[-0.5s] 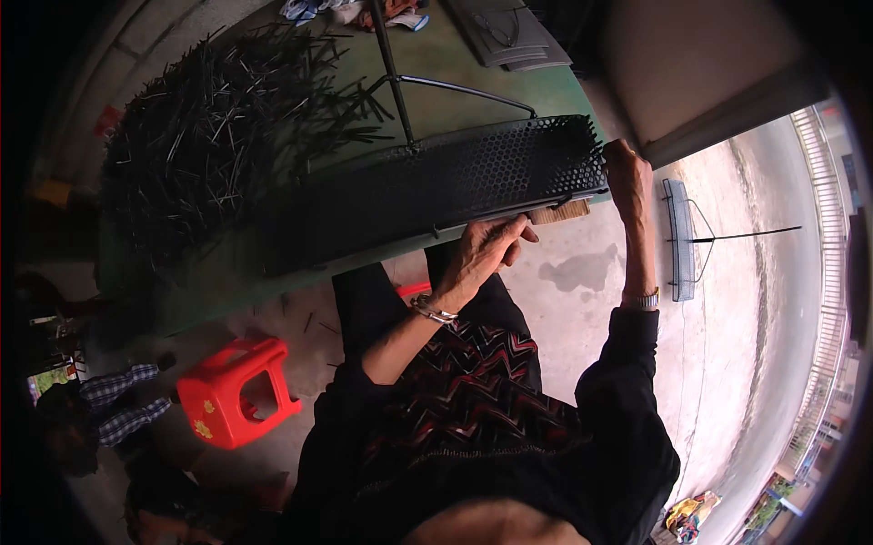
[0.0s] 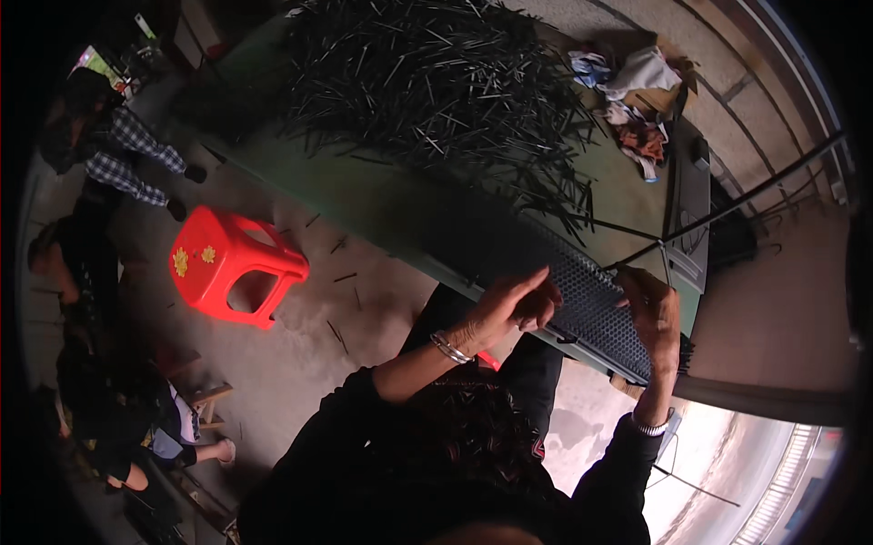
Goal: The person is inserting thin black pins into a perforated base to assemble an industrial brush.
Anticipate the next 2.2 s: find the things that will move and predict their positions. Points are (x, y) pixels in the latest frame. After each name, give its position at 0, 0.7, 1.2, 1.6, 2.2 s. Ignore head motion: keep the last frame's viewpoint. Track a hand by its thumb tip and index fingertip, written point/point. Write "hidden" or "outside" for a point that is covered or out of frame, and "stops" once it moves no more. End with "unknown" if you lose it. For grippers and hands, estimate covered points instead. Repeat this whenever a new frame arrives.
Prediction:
bunch of thin black pins: hidden hidden (451, 39) (446, 46) (423, 73)
left hand: (540, 268)/(553, 304) (469, 103)/(438, 50) (465, 67)/(462, 38) (453, 61)/(456, 45) (444, 87)/(421, 66)
right hand: (630, 279)/(624, 275) (519, 84)/(520, 98) (508, 165)/(512, 158) (510, 195)/(508, 182) (478, 115)/(478, 120)

